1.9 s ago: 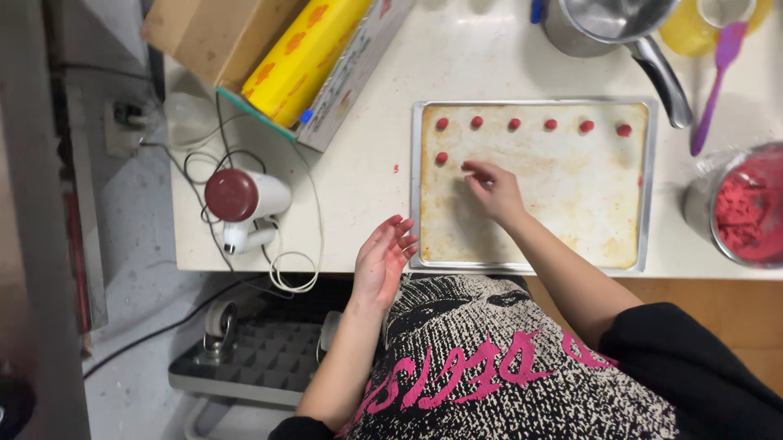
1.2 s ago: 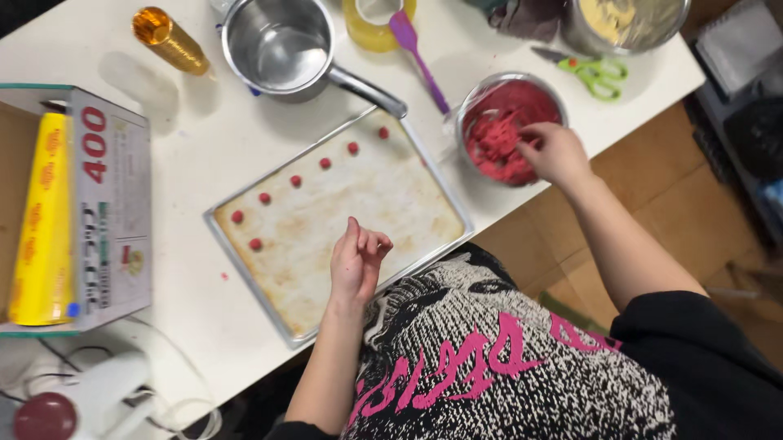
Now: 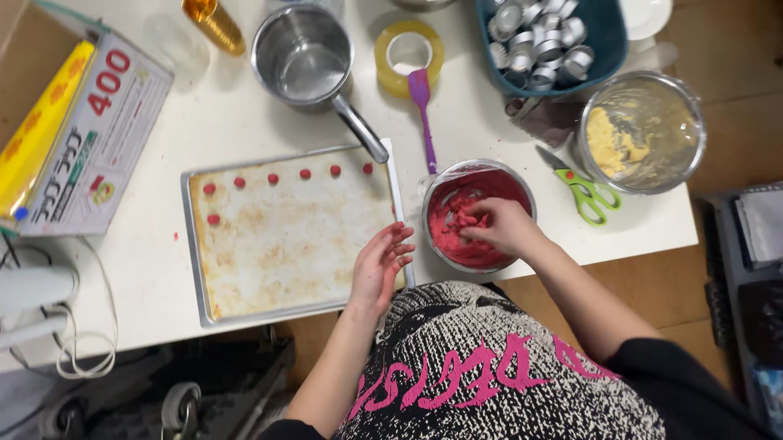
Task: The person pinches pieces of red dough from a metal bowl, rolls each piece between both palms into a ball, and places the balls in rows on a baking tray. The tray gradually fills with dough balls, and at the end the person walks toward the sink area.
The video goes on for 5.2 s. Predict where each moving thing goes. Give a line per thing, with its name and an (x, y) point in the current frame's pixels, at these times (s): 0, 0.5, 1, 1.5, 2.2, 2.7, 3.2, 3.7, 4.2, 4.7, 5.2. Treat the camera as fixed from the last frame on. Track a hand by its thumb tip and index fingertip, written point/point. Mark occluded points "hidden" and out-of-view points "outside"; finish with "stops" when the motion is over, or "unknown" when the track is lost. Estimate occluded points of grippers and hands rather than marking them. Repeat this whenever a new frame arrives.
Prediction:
red dough ball: (466, 222) (460, 257) (452, 237) hidden hidden hidden hidden hidden hidden (501, 241) (489, 252)
left hand: (387, 235)/(401, 226) (459, 205)/(488, 211) (439, 201)/(468, 207) (441, 208)/(478, 195) (443, 220)/(472, 211) (446, 208)/(491, 195) (445, 215)/(495, 186) (445, 209)/(500, 191) (447, 198)/(492, 186) (472, 210)/(479, 194) (493, 240)/(497, 189)
right hand: (468, 234)/(472, 219) (465, 262)/(474, 240) (498, 228)/(497, 211) (444, 281)/(437, 221) (444, 250)/(447, 186) (447, 300)/(439, 221) (438, 292)/(423, 217) (429, 288)/(409, 210) (435, 253)/(433, 176) (592, 212)/(522, 171) (589, 247)/(538, 176)

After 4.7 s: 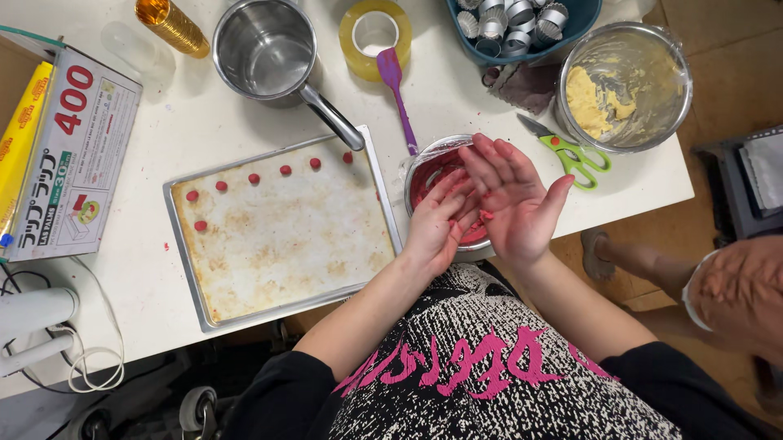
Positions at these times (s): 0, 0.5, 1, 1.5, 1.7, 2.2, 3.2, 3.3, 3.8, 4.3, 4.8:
red dough ball: (486, 216) (475, 229) hidden hidden hidden (447, 219) (434, 213) (434, 216) hidden hidden hidden
left hand: (457, 188)/(464, 171) (480, 217)/(481, 164) (467, 203)/(480, 168) (479, 203)/(490, 169) (478, 211)/(491, 172) (449, 198)/(460, 191) (426, 181)/(444, 175) (429, 187)/(443, 172) (433, 196)/(454, 168) (413, 191)/(431, 154) (405, 197)/(439, 162)
right hand: (574, 177)/(500, 142) (571, 213)/(515, 145) (588, 207)/(522, 147) (563, 238)/(496, 163) (539, 262)/(476, 176) (629, 197)/(550, 157) (579, 169)/(522, 151) (566, 182)/(522, 147) (449, 258)/(421, 182) (420, 300)/(387, 210) (394, 300)/(349, 217)

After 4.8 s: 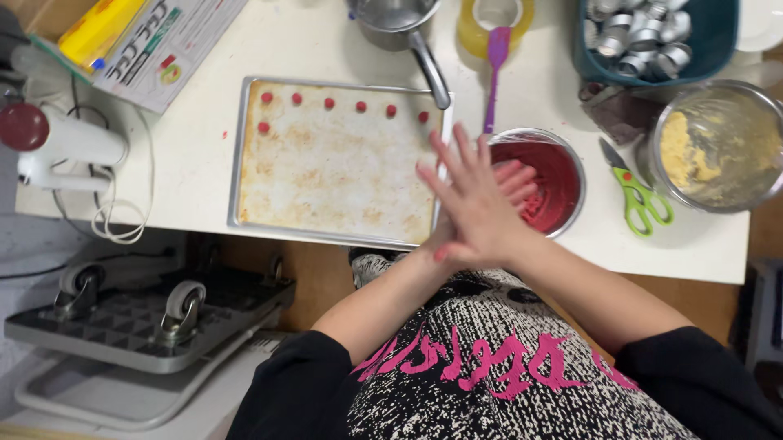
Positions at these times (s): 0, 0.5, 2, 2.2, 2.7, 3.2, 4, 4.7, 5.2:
red dough ball: (263, 127) (263, 127) (263, 127) (263, 127) (263, 127) (287, 142) (309, 160) (307, 154) (337, 203)
red dough ball: hidden hidden (339, 159) (341, 162) hidden hidden hidden hidden (293, 132)
left hand: (470, 170)/(513, 151) (387, 162)/(438, 155) (221, 162)/(257, 157) (229, 161)/(264, 155) (218, 160)/(252, 153) (220, 162)/(253, 155) (216, 161)/(249, 153) (247, 166)/(273, 162) (336, 197)/(353, 196)
right hand: (430, 255)/(420, 161) (360, 200)/(356, 115) (341, 178)/(346, 160) (350, 177)/(356, 158) (329, 174)/(330, 153) (316, 164)/(317, 154) (316, 183)/(312, 154) (303, 156)/(307, 148) (330, 208)/(331, 189)

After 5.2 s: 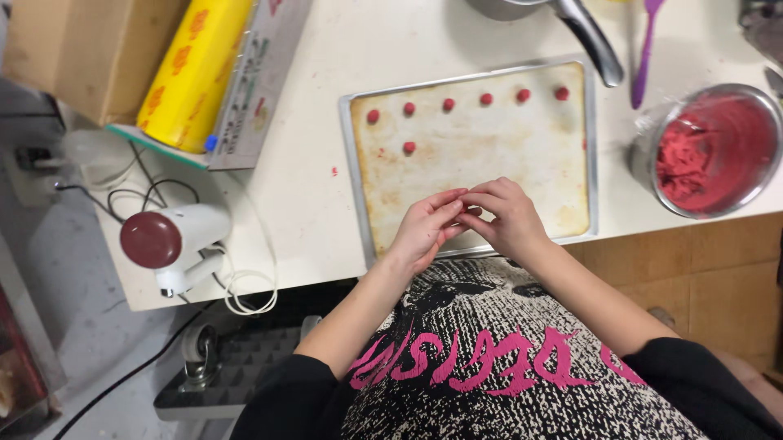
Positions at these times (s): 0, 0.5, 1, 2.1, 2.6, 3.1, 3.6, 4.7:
red dough ball: (462, 208) (551, 200) hidden (610, 203) hidden hidden hidden (387, 197)
left hand: (455, 201)/(467, 192) (535, 198)/(541, 188) (555, 174)/(556, 168) (580, 171)/(607, 151) (466, 166)/(499, 127) (392, 171)/(431, 135) (373, 181)/(419, 139) (373, 162)/(415, 153)
right hand: (462, 217)/(462, 198) (553, 208)/(555, 198) (679, 175)/(691, 154) (669, 146)/(679, 101) (518, 261)/(468, 162) (427, 281)/(377, 196) (388, 279)/(349, 192) (410, 211)/(393, 186)

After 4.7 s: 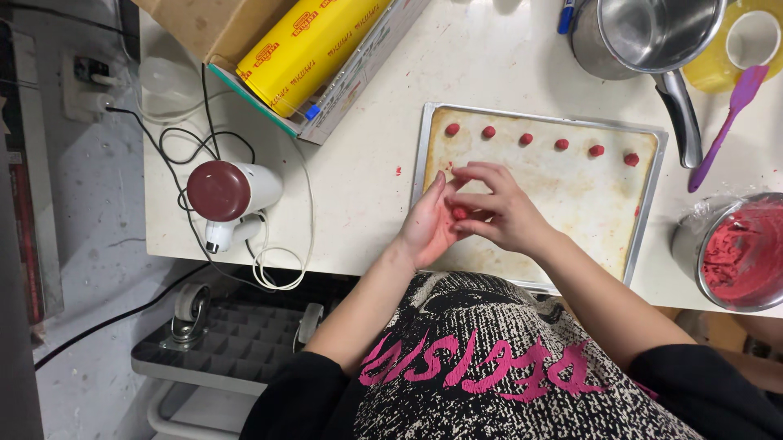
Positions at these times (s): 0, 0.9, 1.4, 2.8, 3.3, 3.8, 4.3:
red dough ball: (460, 213) (446, 166) (449, 160) stops
red dough ball: hidden hidden hidden hidden (745, 289) (737, 271) hidden
left hand: (437, 173)/(477, 175) (382, 192)/(410, 189) (380, 192)/(407, 188) (574, 244)/(580, 238) (719, 228)/(742, 245) (731, 242)/(753, 248) (741, 236)/(776, 247)
right hand: (461, 229)/(454, 202) (460, 178)/(455, 159) (472, 183)/(471, 163) (684, 248)/(685, 237) (753, 293)/(773, 251) (764, 288)/outside outside

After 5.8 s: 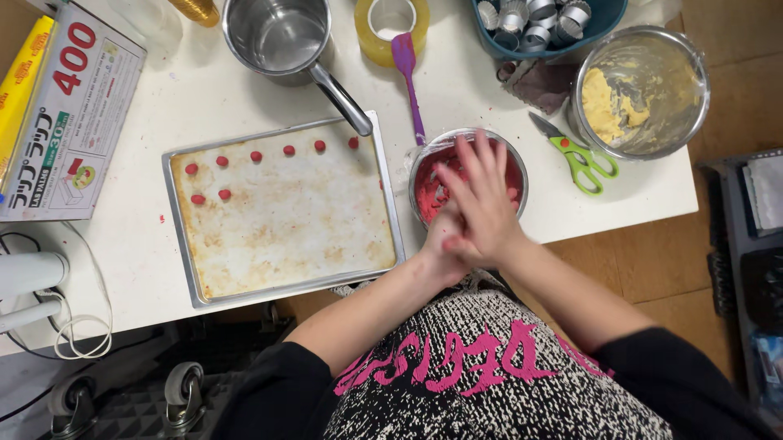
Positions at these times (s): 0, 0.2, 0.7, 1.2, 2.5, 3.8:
red dough ball: hidden hidden hidden (480, 200) (460, 226) hidden
left hand: (462, 188)/(489, 180) (456, 180)/(490, 180) (445, 181)/(482, 170) (444, 172)/(475, 154) (439, 186)/(482, 169) (417, 163)/(468, 147)
right hand: (452, 239)/(448, 162) (448, 199)/(468, 124) (434, 255)/(426, 167) (506, 211)/(492, 130) (516, 191)/(516, 127) (413, 281)/(398, 179)

